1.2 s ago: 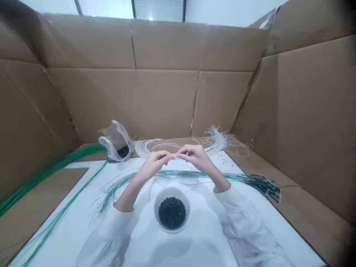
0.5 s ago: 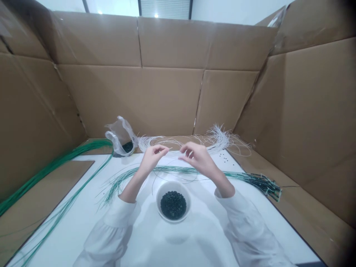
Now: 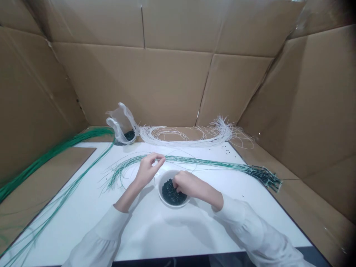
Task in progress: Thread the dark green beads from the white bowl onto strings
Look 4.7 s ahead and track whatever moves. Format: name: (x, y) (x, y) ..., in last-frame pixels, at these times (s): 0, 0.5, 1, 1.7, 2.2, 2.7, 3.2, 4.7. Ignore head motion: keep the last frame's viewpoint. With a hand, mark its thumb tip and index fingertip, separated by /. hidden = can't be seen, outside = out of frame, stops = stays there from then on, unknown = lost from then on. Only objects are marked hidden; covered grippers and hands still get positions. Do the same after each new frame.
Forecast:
thin beading string: (164, 158) (168, 165) (164, 159) (180, 150) (180, 149) (183, 151) stops
dark green bead: hidden hidden (174, 163) (183, 151) (183, 151) (188, 151) stops
left hand: (164, 159)/(165, 161) (168, 165)/(169, 169) (164, 159)/(163, 162) (179, 151)/(180, 155) (178, 151)/(180, 152) (180, 153)/(182, 154) stops
right hand: (180, 187)/(177, 191) (175, 190)/(174, 191) (176, 166)/(172, 165) (187, 152)/(186, 151) (190, 152)/(189, 149) stops

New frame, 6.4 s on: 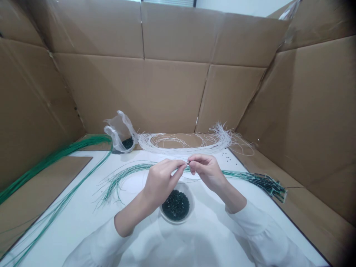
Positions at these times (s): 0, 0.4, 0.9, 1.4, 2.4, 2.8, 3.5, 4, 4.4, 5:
thin beading string: (186, 163) (186, 163) (185, 164) (183, 161) (172, 159) (172, 157) (177, 158) (179, 160) (180, 160) (181, 162)
dark green bead: (189, 162) (189, 162) (186, 164) (189, 158) (175, 158) hidden hidden hidden hidden hidden
left hand: (183, 168)/(186, 167) (183, 168)/(186, 167) (182, 167)/(185, 168) (182, 166)/(183, 168) (175, 159)/(174, 163) (173, 158)/(173, 156) (174, 159)/(174, 162) (177, 162)/(178, 165) stops
right hand: (190, 164)/(189, 161) (190, 164)/(189, 161) (187, 167)/(186, 163) (189, 161)/(190, 160) (182, 203)/(181, 210) (181, 199)/(175, 203) (190, 161)/(187, 157) (190, 163)/(188, 158) (189, 163)/(188, 158) (190, 163)/(190, 161)

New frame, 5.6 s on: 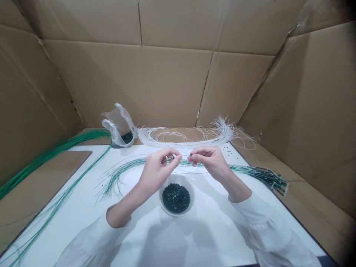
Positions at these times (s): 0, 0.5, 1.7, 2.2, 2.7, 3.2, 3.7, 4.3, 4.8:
thin beading string: (182, 156) (183, 156) (185, 158) (185, 158) (184, 160) (183, 155) (180, 161) (172, 152) (174, 154)
dark green bead: (191, 154) (190, 154) (190, 157) (190, 157) (186, 159) (180, 155) (177, 161) hidden hidden
left hand: (181, 156)/(181, 160) (181, 158)/(182, 161) (183, 159)/(185, 164) (183, 160)/(185, 164) (183, 161)/(186, 165) (177, 156)/(179, 159) (182, 162)/(184, 161) (172, 151)/(173, 155) (174, 153)/(175, 157)
right hand: (191, 158)/(191, 155) (190, 157)/(191, 155) (191, 159)/(191, 157) (190, 160)/(190, 157) (188, 162)/(187, 159) (188, 158)/(188, 157) (184, 162)/(183, 161) (184, 200)/(182, 205) (180, 201)/(180, 205)

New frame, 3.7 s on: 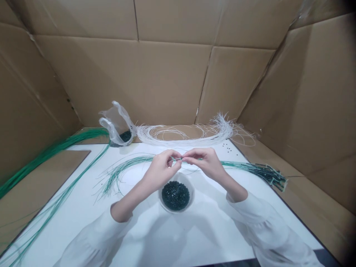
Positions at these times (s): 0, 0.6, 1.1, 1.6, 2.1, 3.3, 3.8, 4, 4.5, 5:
thin beading string: (179, 159) (171, 150) (172, 152) (176, 150) (178, 150) (181, 152) stops
left hand: (181, 160)/(183, 159) (170, 149)/(172, 153) (173, 151)/(174, 155) (176, 150)/(176, 153) (176, 151)/(178, 155) (178, 153)/(181, 156) stops
right hand: (183, 160)/(182, 159) (184, 197)/(181, 202) (179, 198)/(179, 202) (188, 152)/(187, 149) stops

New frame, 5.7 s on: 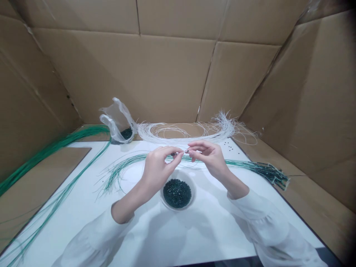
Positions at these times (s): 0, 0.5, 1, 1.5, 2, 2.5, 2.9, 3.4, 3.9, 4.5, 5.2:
thin beading string: (184, 153) (184, 153) (183, 155) (183, 151) (183, 154) (173, 146) (172, 146) (173, 148) (181, 149) stops
dark green bead: hidden hidden hidden hidden hidden hidden hidden (185, 155) (188, 150) stops
left hand: (182, 154)/(185, 156) (181, 154)/(185, 156) (181, 157)/(184, 159) (179, 153)/(180, 157) (184, 156)/(183, 157) (168, 140)/(174, 145) (171, 144)/(171, 150) (172, 147)/(173, 150) (179, 150)/(181, 154) stops
right hand: (189, 153)/(189, 147) (189, 153)/(188, 147) (188, 158)/(183, 151) (190, 152)/(190, 147) (184, 156)/(184, 149) (183, 194)/(183, 199) (181, 195)/(179, 199) (186, 159)/(184, 156) (190, 152)/(188, 147) (190, 155)/(189, 150) (193, 152)/(191, 146)

